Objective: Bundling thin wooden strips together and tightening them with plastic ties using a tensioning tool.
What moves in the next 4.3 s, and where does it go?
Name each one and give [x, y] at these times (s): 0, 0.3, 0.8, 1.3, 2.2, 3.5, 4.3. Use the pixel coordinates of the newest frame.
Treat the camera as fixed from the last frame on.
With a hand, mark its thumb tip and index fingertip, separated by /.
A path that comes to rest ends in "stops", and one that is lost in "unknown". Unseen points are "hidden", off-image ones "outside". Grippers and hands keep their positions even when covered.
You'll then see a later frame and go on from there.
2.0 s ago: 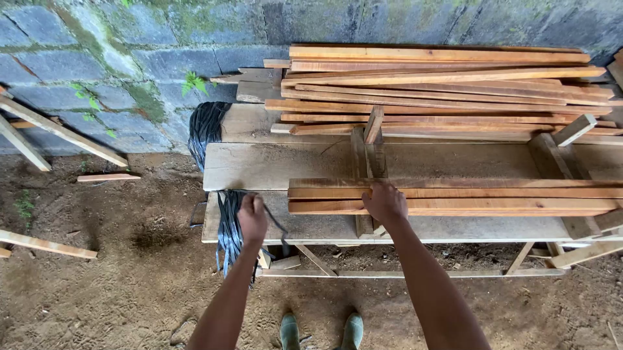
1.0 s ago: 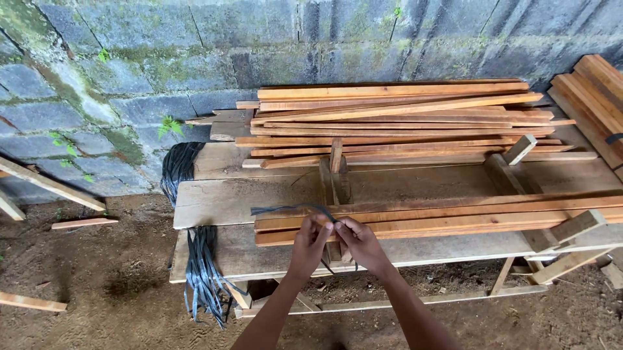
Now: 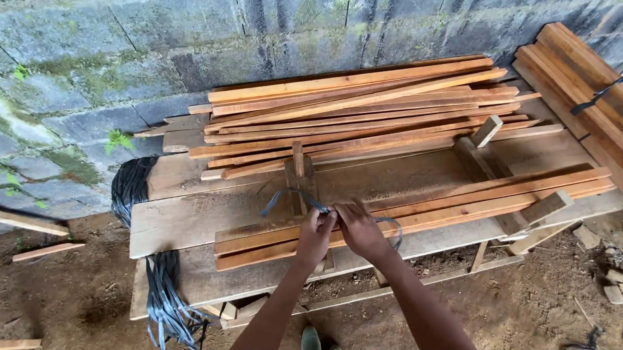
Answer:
black plastic tie strip: [329, 209] [327, 205] [349, 181] [391, 173] [398, 172] [364, 195] [370, 192]
left hand: [332, 214]/[334, 209] [308, 199]/[312, 199] [282, 175]/[288, 179] [350, 167]/[353, 168] [359, 176]/[360, 180] [381, 253]/[382, 247] [361, 241]/[364, 237]
right hand: [335, 216]/[330, 206] [345, 213]/[341, 210] [399, 191]/[396, 189] [433, 174]/[430, 157] [404, 173]/[402, 174] [369, 192]/[363, 196] [370, 184]/[377, 192]

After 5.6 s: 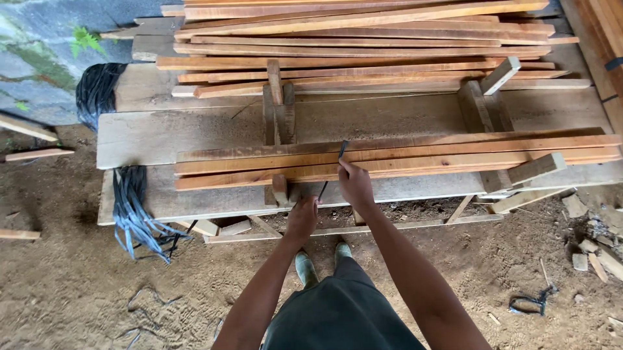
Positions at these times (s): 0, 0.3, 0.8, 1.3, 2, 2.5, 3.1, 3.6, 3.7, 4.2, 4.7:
black plastic tie strip: [341, 156] [301, 196] [317, 165] [313, 165] [316, 162] [319, 158] [332, 154] [314, 136] [312, 139] [313, 134] [316, 126]
left hand: [316, 203]/[317, 203] [293, 222]/[295, 222] [318, 212]/[319, 204] [317, 215]/[320, 218] [320, 223]/[321, 218] [321, 205]/[321, 204] [311, 153]/[317, 165] [301, 115]/[310, 125] [303, 112]/[311, 121] [302, 106]/[306, 106] [306, 98]/[313, 95]
right hand: [339, 168]/[337, 160] [316, 150]/[314, 146] [323, 183]/[317, 172] [317, 192]/[310, 179] [321, 186]/[317, 173] [319, 175]/[310, 172] [329, 137]/[313, 132] [318, 105]/[309, 99] [318, 98]/[311, 94] [317, 115]/[313, 118] [318, 110]/[314, 120]

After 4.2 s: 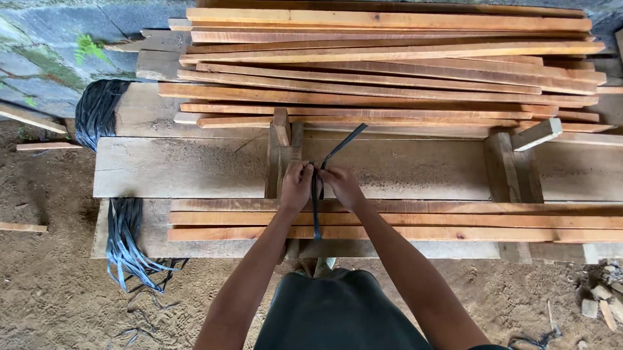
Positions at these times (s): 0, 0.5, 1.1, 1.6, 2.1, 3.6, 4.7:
left hand: [306, 165]/[311, 162] [309, 167]/[318, 158] [317, 178]/[314, 189] [319, 183]/[318, 188] [317, 180]/[319, 183] [324, 189]/[321, 201] [316, 173]/[316, 172]
right hand: [321, 170]/[317, 171] [322, 172]/[317, 181] [322, 169]/[320, 182] [330, 165]/[320, 177] [325, 173]/[321, 173] [327, 172]/[326, 187] [328, 162]/[327, 177]

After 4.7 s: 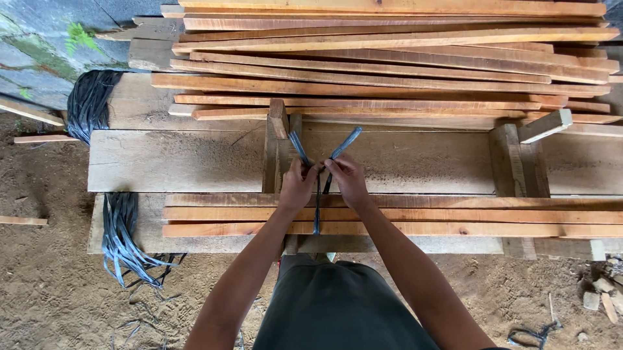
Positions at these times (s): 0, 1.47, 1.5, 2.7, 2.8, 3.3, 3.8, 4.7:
left hand: [315, 166]/[315, 165] [308, 175]/[300, 186] [308, 174]/[300, 186] [304, 172]/[306, 184] [309, 179]/[307, 194] [309, 208]/[304, 218] [307, 203]/[305, 199] [297, 182]/[311, 187]
right hand: [327, 155]/[327, 171] [333, 155]/[333, 167] [334, 155]/[333, 167] [323, 160]/[325, 168] [322, 160]/[324, 167] [323, 157]/[326, 162] [324, 171]/[332, 170] [320, 167]/[316, 170]

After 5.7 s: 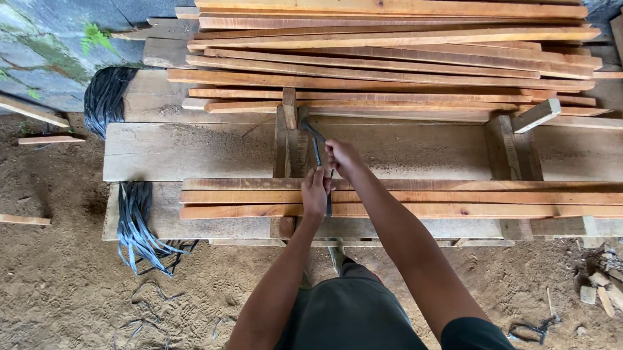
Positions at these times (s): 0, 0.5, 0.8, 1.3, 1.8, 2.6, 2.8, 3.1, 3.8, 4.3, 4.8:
black plastic tie strip: [328, 181] [326, 182] [328, 184] [329, 185] [328, 195] [326, 182] [330, 194] [328, 190] stops
left hand: [319, 166]/[326, 178] [320, 189]/[326, 202] [321, 193]/[331, 205] [320, 190]/[331, 201] [318, 184]/[321, 198] [318, 184]/[328, 200] [322, 180]/[322, 193] [317, 187]/[322, 203] [316, 188]/[327, 203] [321, 187]/[331, 205] [321, 192]/[332, 202]

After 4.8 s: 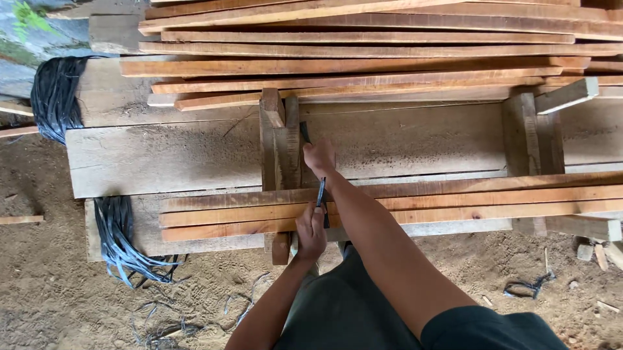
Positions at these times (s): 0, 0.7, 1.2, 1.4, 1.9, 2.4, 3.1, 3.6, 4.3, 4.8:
black plastic tie strip: [322, 194] [319, 192] [326, 196] [326, 195] [321, 190] [319, 192] [316, 191] [318, 190] [325, 179] [326, 185]
left hand: [315, 206]/[327, 216] [310, 203]/[326, 214] [320, 213]/[326, 218] [320, 209]/[325, 218] [315, 187]/[312, 183] [300, 158]/[303, 165] [301, 189]/[295, 188] [311, 178]/[310, 193] [313, 170]/[317, 180] [320, 180]/[324, 177]
right hand: [310, 145]/[313, 156] [312, 142]/[314, 156] [310, 146]/[313, 154] [310, 147]/[315, 157] [336, 153]/[341, 168] [327, 202]/[319, 192] [326, 197]/[324, 187] [326, 198]/[323, 193] [348, 187]/[338, 192] [347, 174]/[346, 191]

